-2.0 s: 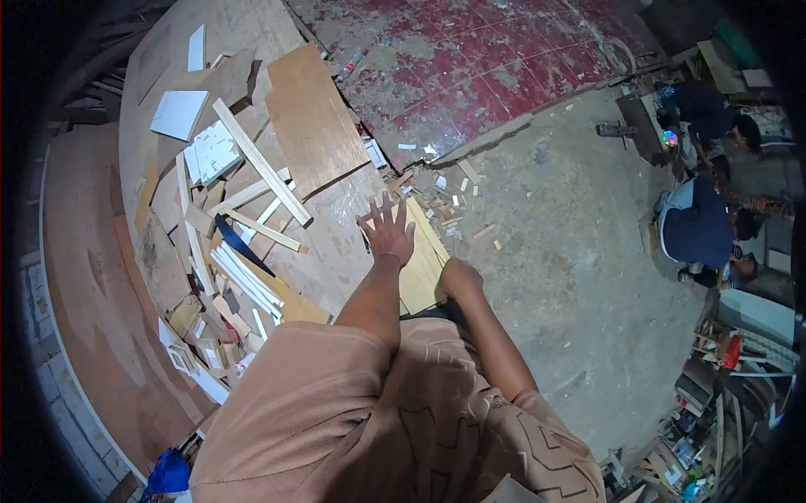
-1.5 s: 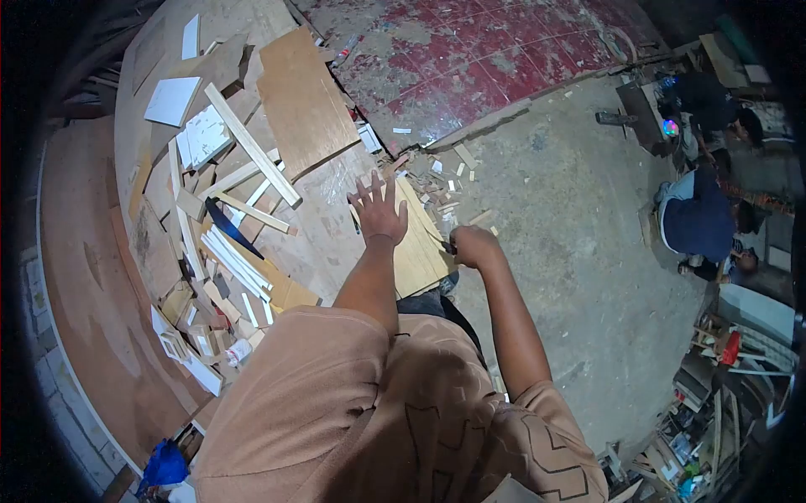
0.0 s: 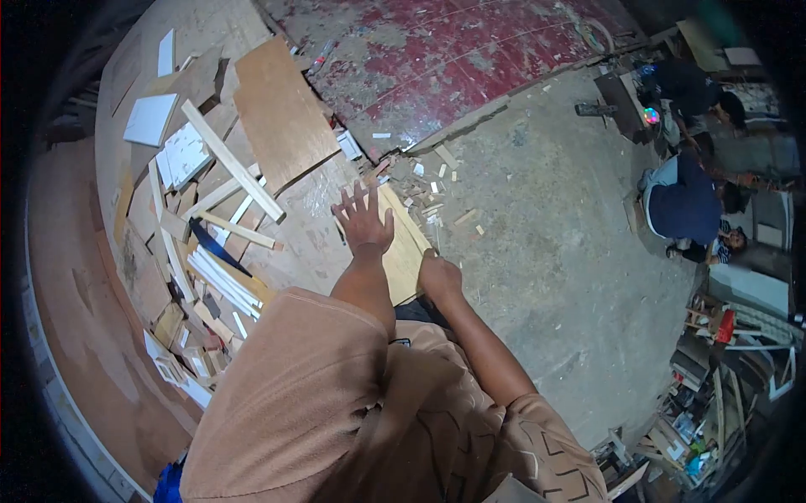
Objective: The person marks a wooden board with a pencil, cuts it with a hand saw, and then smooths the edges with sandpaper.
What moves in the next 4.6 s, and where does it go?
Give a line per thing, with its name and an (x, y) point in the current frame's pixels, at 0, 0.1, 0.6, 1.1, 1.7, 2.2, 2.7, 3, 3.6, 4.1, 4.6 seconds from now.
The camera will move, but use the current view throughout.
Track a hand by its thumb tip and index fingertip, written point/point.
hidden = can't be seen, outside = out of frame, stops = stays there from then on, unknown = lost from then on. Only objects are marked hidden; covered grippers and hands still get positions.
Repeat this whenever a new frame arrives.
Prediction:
hand saw: (424, 254) (423, 256) (416, 249) (418, 251) (424, 257) (423, 257) (420, 250) (441, 287) (436, 280) (439, 279) (445, 291)
right hand: (428, 263)/(431, 260) (429, 266)/(430, 268) (423, 261)/(424, 262) (425, 267)/(426, 269) (430, 268)/(432, 267) (432, 270)/(435, 272) (423, 262)/(427, 263) (458, 299)/(459, 300) (439, 293)/(442, 292) (446, 292)/(447, 294) (456, 302)/(459, 301)

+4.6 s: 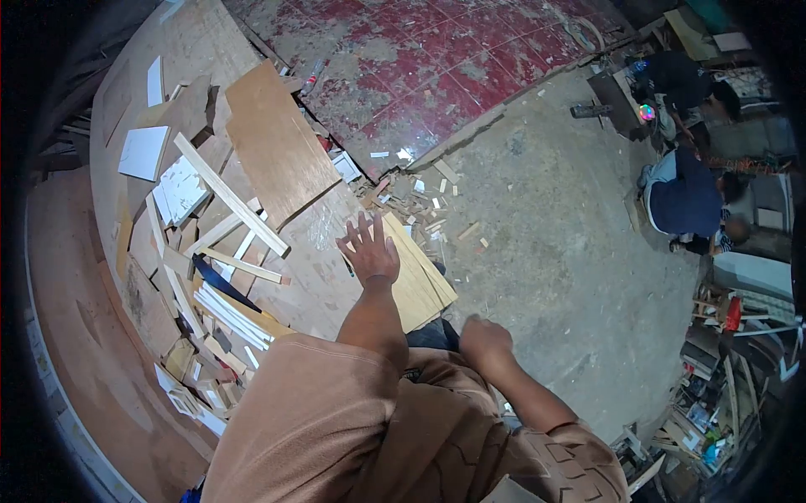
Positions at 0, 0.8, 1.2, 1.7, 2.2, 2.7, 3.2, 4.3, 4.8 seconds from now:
hand saw: (457, 319) (435, 287) (432, 285) (438, 292) (440, 296) (440, 298) (442, 292) (456, 322) (454, 320)
right hand: (469, 329)/(471, 327) (442, 296)/(444, 298) (438, 295)/(441, 294) (443, 303)/(445, 304) (445, 306)/(448, 306) (445, 306)/(447, 307) (448, 300)/(451, 299) (465, 336)/(470, 335) (461, 334)/(465, 336)

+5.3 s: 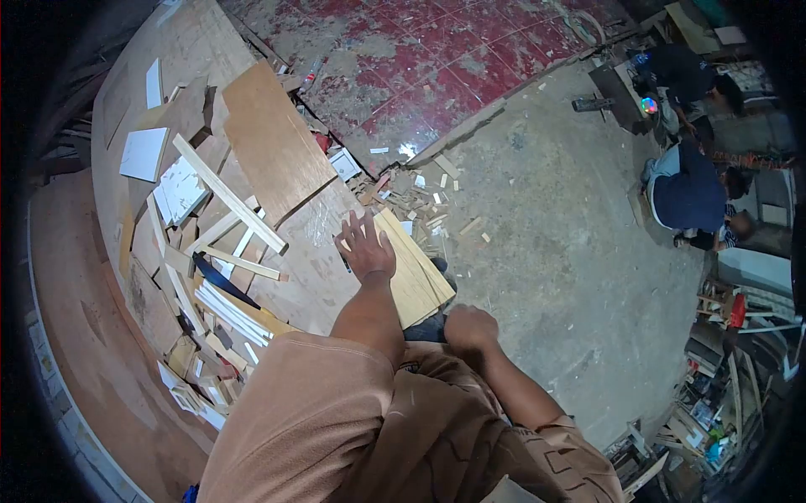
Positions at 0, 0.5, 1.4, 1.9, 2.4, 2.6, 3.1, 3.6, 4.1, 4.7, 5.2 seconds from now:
hand saw: (447, 309) (451, 317) (429, 279) (429, 279) (448, 308) (461, 323) (450, 310) (454, 312) (443, 301) (441, 295) (435, 288)
right hand: (454, 318)/(456, 321) (462, 324)/(465, 323) (435, 288)/(436, 289) (434, 286)/(436, 286) (463, 317)/(466, 320) (468, 339)/(472, 337) (457, 320)/(460, 317) (469, 317)/(472, 313) (448, 310)/(450, 308) (444, 302)/(446, 303) (440, 297)/(441, 297)

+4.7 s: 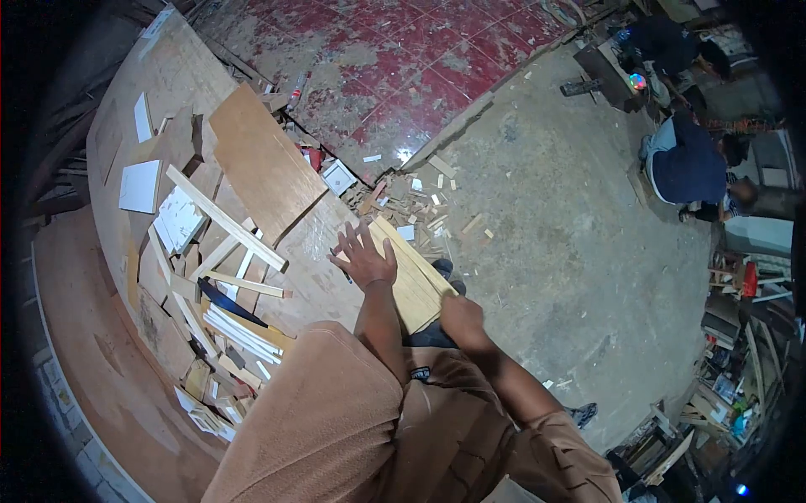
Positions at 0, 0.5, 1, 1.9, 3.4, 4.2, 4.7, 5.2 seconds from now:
hand saw: (443, 297) (437, 290) (441, 294) (429, 280) (433, 282) (456, 323) (453, 321) (451, 315)
right hand: (447, 304)/(449, 304) (443, 299)/(444, 299) (448, 301)/(449, 301) (435, 291)/(438, 292) (438, 294)/(441, 293) (468, 327)/(471, 326) (466, 330)/(469, 326) (462, 324)/(465, 320)

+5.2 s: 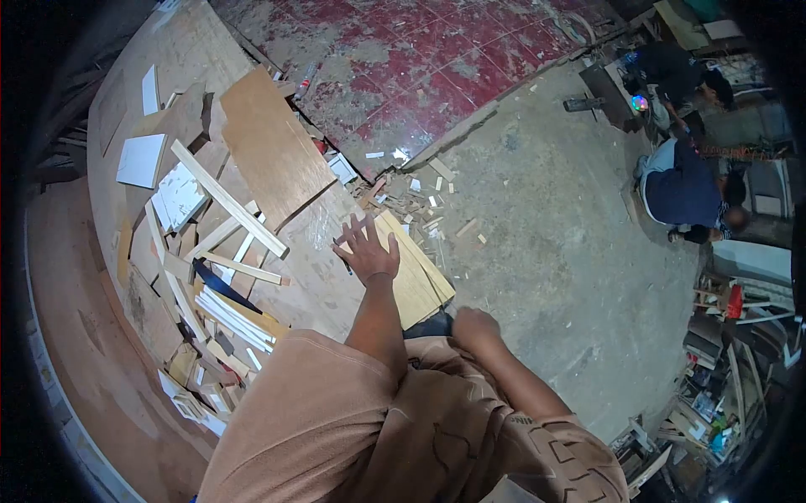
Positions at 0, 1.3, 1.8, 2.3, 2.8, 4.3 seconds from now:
hand saw: (450, 312) (433, 287) (440, 294) (444, 302) (437, 294) (454, 310)
right hand: (461, 321)/(463, 317) (440, 300)/(441, 300) (443, 306)/(445, 305) (449, 312)/(450, 313) (441, 306)/(443, 308) (464, 322)/(468, 313)

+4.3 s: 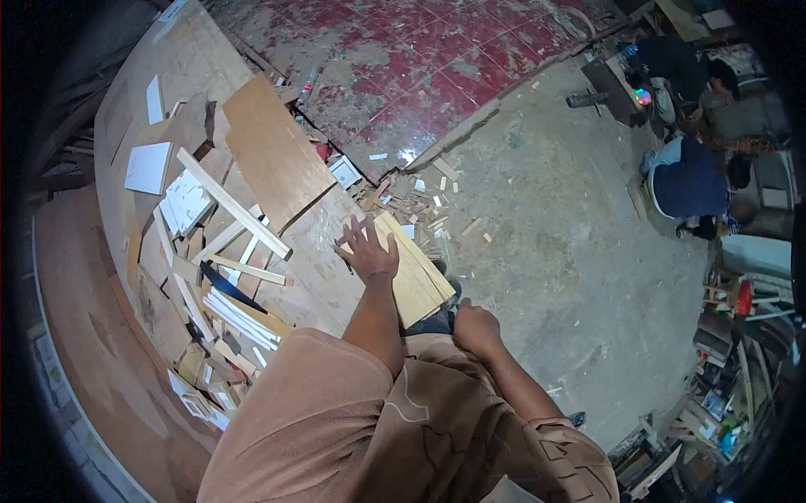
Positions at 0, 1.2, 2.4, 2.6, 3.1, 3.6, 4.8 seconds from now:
hand saw: (452, 308) (434, 285) (439, 294) (440, 292) (436, 286) (434, 283) (443, 295)
left hand: (389, 236)/(367, 217) (402, 257)/(381, 229) (408, 282)/(377, 229) (409, 285)/(381, 233) (408, 286)/(385, 234) (412, 289)/(384, 235) (420, 289)/(385, 240)
right hand: (462, 320)/(467, 312) (439, 297)/(442, 297) (446, 304)/(449, 305) (449, 303)/(451, 303) (442, 294)/(443, 297) (439, 293)/(440, 292) (449, 308)/(454, 301)

